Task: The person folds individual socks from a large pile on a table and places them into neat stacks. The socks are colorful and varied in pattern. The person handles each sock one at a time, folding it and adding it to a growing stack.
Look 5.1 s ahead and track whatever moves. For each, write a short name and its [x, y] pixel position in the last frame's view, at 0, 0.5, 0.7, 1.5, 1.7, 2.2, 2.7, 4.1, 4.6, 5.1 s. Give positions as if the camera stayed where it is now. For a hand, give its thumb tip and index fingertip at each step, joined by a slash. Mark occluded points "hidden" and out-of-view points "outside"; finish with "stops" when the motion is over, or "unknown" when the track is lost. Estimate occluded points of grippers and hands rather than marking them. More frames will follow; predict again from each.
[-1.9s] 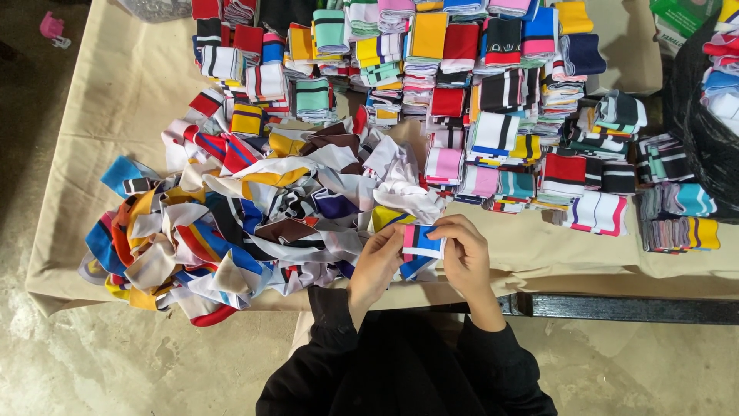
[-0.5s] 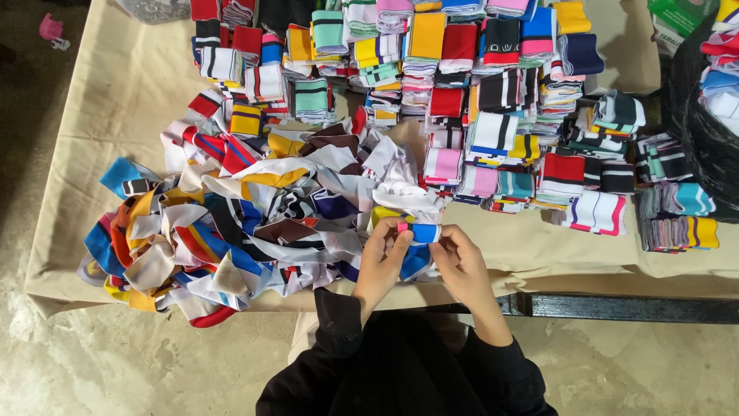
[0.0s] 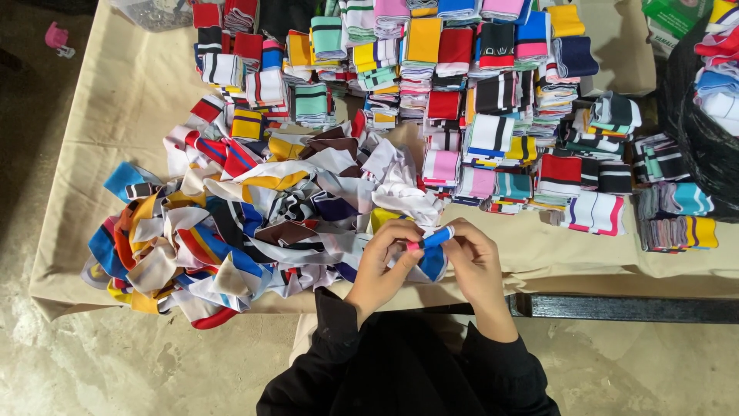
blue and pink striped fabric piece: [433, 243] [431, 244] [432, 248] [423, 254] [424, 255] [420, 253] [428, 241] [419, 238] [419, 237] [423, 244]
left hand: [422, 251]/[421, 236] [414, 242]/[406, 214] [413, 246]/[406, 221] [399, 226]/[425, 227] [407, 233]/[423, 231] [412, 237]/[420, 232] [424, 243]/[423, 234] [408, 231]/[416, 228] [406, 234]/[414, 228] [410, 240]/[418, 230]
right hand: [441, 234]/[435, 236] [443, 239]/[442, 246] [443, 239]/[439, 248] [452, 234]/[429, 239] [450, 233]/[428, 239] [436, 248]/[432, 222] [443, 241]/[437, 241] [443, 244]/[436, 214] [428, 248]/[425, 224] [441, 243]/[434, 237]

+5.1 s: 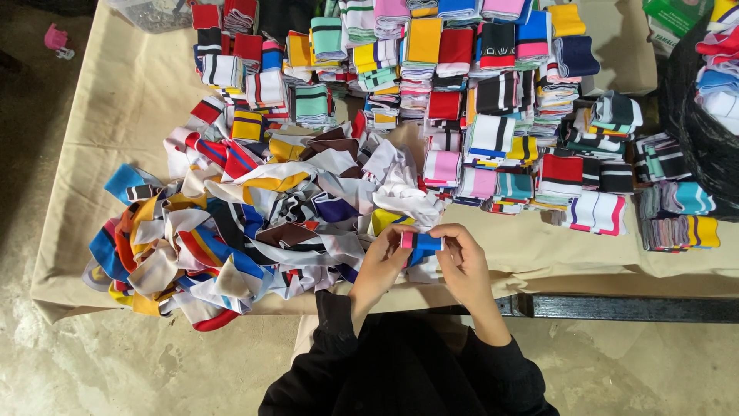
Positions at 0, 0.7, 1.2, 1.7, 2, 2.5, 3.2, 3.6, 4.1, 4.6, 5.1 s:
blue and pink striped fabric piece: [423, 243] [419, 246] [420, 252] [418, 243] [420, 241] [425, 241] [425, 246] [425, 242] [426, 234] [551, 147] [541, 169]
left hand: [409, 239]/[418, 229] [401, 234]/[416, 225] [396, 238]/[415, 225] [406, 237]/[414, 222] [406, 236]/[418, 222] [421, 246]/[412, 221] [413, 242]/[411, 221] [413, 239]/[409, 215] [412, 234]/[402, 212] [391, 234]/[387, 216] [389, 234]/[387, 218]
right hand: [441, 242]/[434, 236] [440, 240]/[426, 235] [443, 240]/[424, 240] [439, 253]/[446, 212] [430, 251]/[436, 213] [433, 244]/[429, 242] [447, 243]/[429, 229] [434, 246]/[430, 230] [444, 232]/[439, 227] [566, 151]/[567, 144] [556, 177]/[557, 167]

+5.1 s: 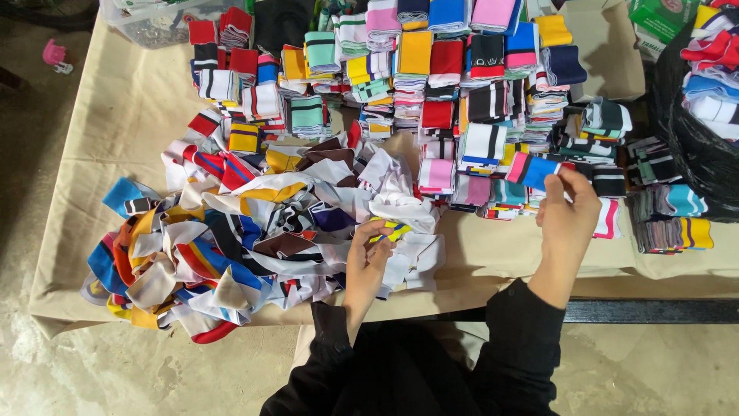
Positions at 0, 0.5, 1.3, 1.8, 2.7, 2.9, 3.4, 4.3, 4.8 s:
blue and pink striped fabric piece: [533, 171] [526, 194] [507, 191] stops
left hand: [386, 239]/[384, 223] [400, 243]/[399, 225] [400, 244]/[399, 226] [401, 245]/[400, 228] [401, 248]/[402, 231] [400, 248]/[402, 231] [404, 252]/[407, 235] stops
right hand: [548, 178]/[549, 168] [544, 201]/[544, 190] [524, 191]/[529, 184] [518, 193]/[524, 189] [512, 217]/[516, 213] [513, 215]/[518, 207] [491, 220]/[490, 220] [497, 210]/[506, 190] [502, 206]/[505, 193]

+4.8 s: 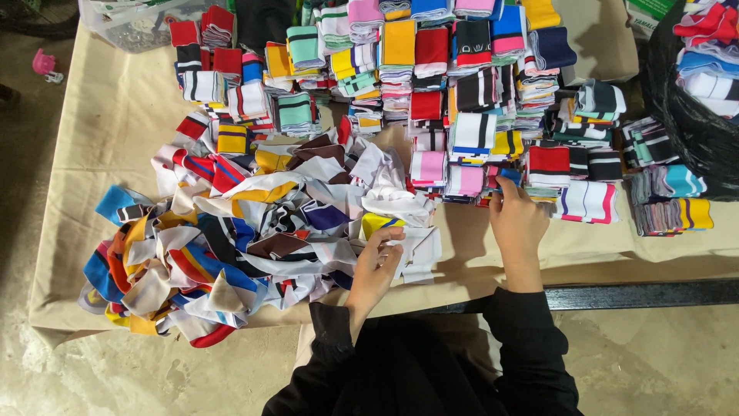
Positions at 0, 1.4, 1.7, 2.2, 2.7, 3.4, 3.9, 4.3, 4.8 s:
purple and white fabric piece: [327, 217] [327, 217] [327, 217] [356, 232] [392, 244] [403, 236] [422, 240] [417, 248] [402, 227]
left hand: [398, 246]/[401, 230] [390, 246]/[393, 228] [384, 241]/[377, 218] [369, 228]/[366, 210] [405, 248]/[396, 220] [390, 223]/[403, 223] [414, 247]/[416, 279] [396, 213]/[427, 215] [330, 200]/[354, 180]
right hand: [498, 195]/[500, 182] [508, 201]/[505, 183] [475, 227]/[468, 212] [440, 239]/[433, 224] [418, 243]/[406, 241] [450, 247]/[431, 241] [446, 230]/[438, 234] [444, 245]/[435, 250] [474, 231]/[465, 239]

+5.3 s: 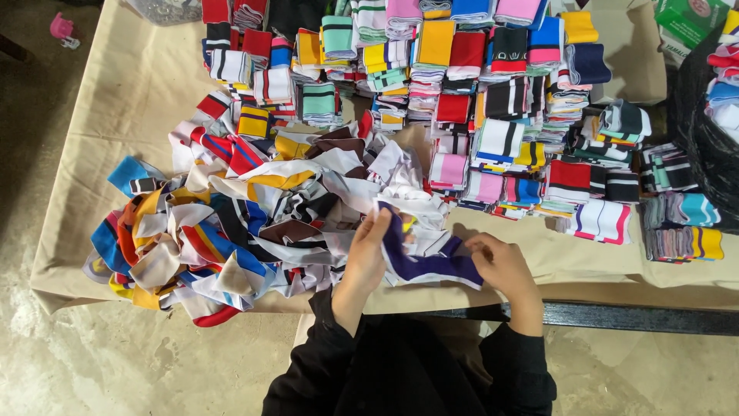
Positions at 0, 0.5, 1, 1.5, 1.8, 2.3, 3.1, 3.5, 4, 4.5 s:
purple and white fabric piece: [421, 265] [412, 252] [437, 240] [433, 243] [430, 237] [436, 244] [441, 233] [430, 234] [415, 216] [434, 230]
left hand: [383, 210]/[395, 208] [407, 207]/[415, 218] [443, 237]/[436, 244] [437, 232]/[437, 223] [437, 225]/[434, 215] [441, 231]/[426, 201] [442, 209]/[443, 210] [436, 214]/[436, 222] [389, 187]/[396, 184] [425, 218]/[427, 213]
right hand: [474, 252]/[467, 248] [444, 231]/[444, 234] [438, 213]/[445, 235] [434, 240]/[441, 229] [442, 229]/[440, 243] [451, 230]/[452, 240] [454, 234]/[465, 225] [424, 241]/[434, 219] [417, 263]/[416, 265] [452, 234]/[450, 217]

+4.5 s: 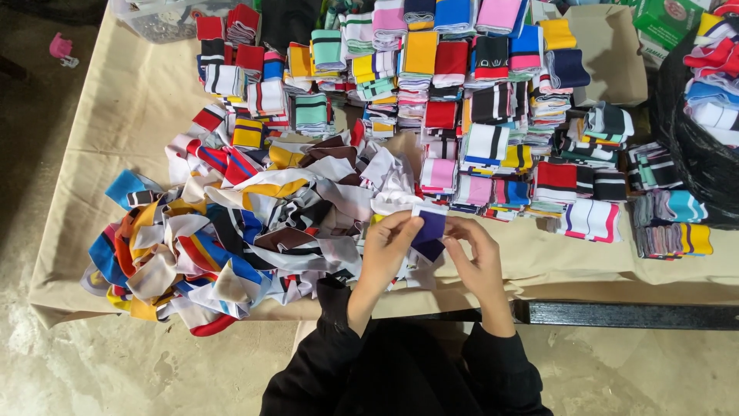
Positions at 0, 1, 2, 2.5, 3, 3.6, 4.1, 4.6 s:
left hand: [419, 221]/[422, 217] [428, 232]/[424, 237] [425, 236]/[424, 228] [419, 234]/[427, 226] [420, 230]/[427, 227] [426, 230]/[429, 222] [423, 243]/[420, 232] [408, 230]/[422, 224]
right hand: [446, 236]/[444, 220] [438, 235]/[436, 240] [434, 241]/[433, 240] [446, 232]/[438, 240] [449, 233]/[431, 237] [432, 250]/[432, 225] [437, 236]/[435, 234] [444, 241]/[433, 245]

